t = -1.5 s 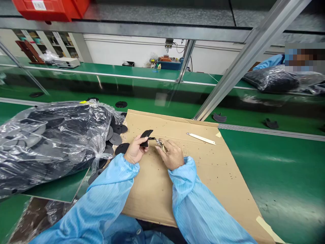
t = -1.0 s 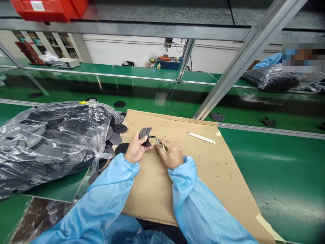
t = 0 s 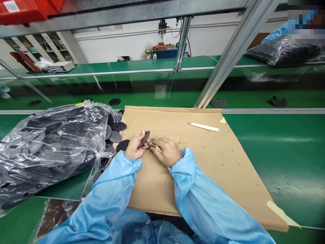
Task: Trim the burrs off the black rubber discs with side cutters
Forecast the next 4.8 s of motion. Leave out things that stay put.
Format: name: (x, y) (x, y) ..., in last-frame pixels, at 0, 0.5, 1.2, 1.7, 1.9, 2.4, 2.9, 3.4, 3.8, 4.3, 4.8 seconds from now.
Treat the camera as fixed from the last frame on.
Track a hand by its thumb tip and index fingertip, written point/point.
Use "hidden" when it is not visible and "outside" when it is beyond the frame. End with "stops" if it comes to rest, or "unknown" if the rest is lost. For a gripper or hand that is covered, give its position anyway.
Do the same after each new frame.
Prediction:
side cutters with cream handles: (154, 146) (155, 147) (169, 136) (173, 137) stops
curved black rubber part: (144, 139) (145, 141) (143, 129) (142, 131) (142, 132) (141, 134) (146, 134) (148, 136) (151, 141) (149, 137) (152, 139)
black rubber disc: hidden hidden hidden hidden hidden (156, 129) (155, 134) (156, 137) (158, 143) (153, 136) (154, 138)
right hand: (152, 147)/(151, 142) (155, 147)/(152, 146) (162, 135)/(168, 129) (123, 143)/(122, 143) (124, 141)/(122, 144) (161, 131)/(157, 127) (160, 137)/(158, 134) (158, 137)/(160, 135) (158, 141)/(165, 150) (158, 141)/(155, 135) (158, 141)/(154, 139)

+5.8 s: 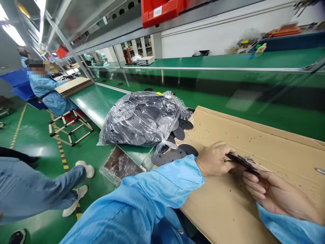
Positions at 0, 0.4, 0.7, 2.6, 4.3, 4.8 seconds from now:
curved black rubber part: (241, 162) (228, 153) (221, 152) (194, 101) stops
curved black rubber part: outside outside outside outside hidden (226, 146)
black rubber disc: (247, 165) (242, 157) (241, 157) hidden hidden hidden
black rubber disc: hidden hidden hidden hidden (242, 149) (233, 169)
left hand: (239, 164)/(237, 159) (241, 162)/(231, 151) (247, 162)/(232, 153) outside unknown
right hand: (248, 166)/(247, 169) (256, 164)/(245, 166) (253, 166)/(241, 161) (256, 162)/(247, 162) (240, 145)/(234, 144) (232, 170)/(229, 167)

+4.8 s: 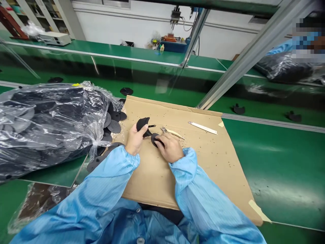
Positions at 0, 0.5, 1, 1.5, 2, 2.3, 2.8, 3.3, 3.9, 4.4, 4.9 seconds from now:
curved black rubber part: (144, 126) (145, 127) (149, 128) (149, 128) (153, 131) (153, 131) (151, 130) (151, 131) (155, 138) (154, 138) (155, 135)
black rubber disc: (156, 140) (165, 134) (159, 135) (155, 141) (161, 133) (161, 133) (161, 132) (159, 133) (162, 141) (162, 141) (158, 135)
left hand: (149, 124)/(146, 122) (151, 125)/(147, 123) (159, 134)/(153, 127) (158, 132)/(152, 126) (158, 132)/(157, 128) (159, 134)/(155, 128) (156, 129)/(156, 126) (158, 134)/(158, 128) (162, 142)/(161, 137) (162, 141)/(161, 136) (158, 135)/(159, 131)
right hand: (156, 141)/(155, 139) (167, 132)/(164, 132) (163, 136)/(160, 135) (151, 146)/(154, 135) (164, 133)/(165, 131) (162, 134)/(165, 135) (164, 134)/(166, 135) (162, 135)/(164, 137) (160, 139)/(164, 149) (160, 139)/(165, 149) (164, 140)/(157, 135)

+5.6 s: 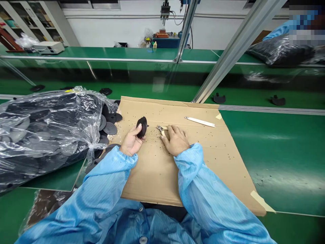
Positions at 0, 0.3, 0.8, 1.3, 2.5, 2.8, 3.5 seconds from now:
side cutters with cream handles: (164, 132) (166, 126) (159, 133) (160, 130) (154, 141) (155, 141) (160, 134)
curved black rubber part: (142, 127) (142, 127) (142, 127) (141, 125) (139, 135) (141, 136) (128, 132)
black rubber disc: (144, 127) (144, 126) (144, 126) (143, 125) (140, 134) (143, 136) (130, 130)
right hand: (162, 135)/(167, 126) (166, 130)/(164, 121) (156, 136)/(157, 126) (158, 134)/(158, 126) (152, 144)/(150, 135) (154, 145)/(152, 138) (157, 136)/(160, 127)

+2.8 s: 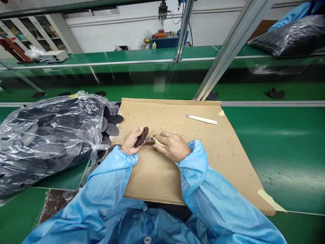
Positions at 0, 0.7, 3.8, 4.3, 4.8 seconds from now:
side cutters with cream handles: (155, 141) (160, 133) (160, 130) (163, 131) (165, 132)
curved black rubber part: (142, 136) (129, 132) hidden hidden (128, 95)
black rubber disc: (143, 136) (131, 131) hidden hidden hidden
left hand: (145, 126)/(145, 128) (137, 127)/(141, 126) unknown
right hand: (155, 145)/(152, 138) (158, 136)/(160, 127) (153, 133)/(160, 129) unknown

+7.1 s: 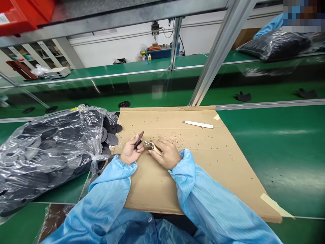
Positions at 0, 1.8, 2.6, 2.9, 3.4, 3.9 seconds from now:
curved black rubber part: (139, 140) hidden (141, 131) (140, 134) (141, 135) (144, 138)
black rubber disc: hidden hidden (142, 132) (156, 130) (157, 137) (155, 137)
right hand: (150, 150)/(149, 143) (119, 153)/(118, 153) (143, 134)/(143, 123) (160, 134)/(160, 131) (154, 137)/(158, 131) (154, 134)/(160, 136)

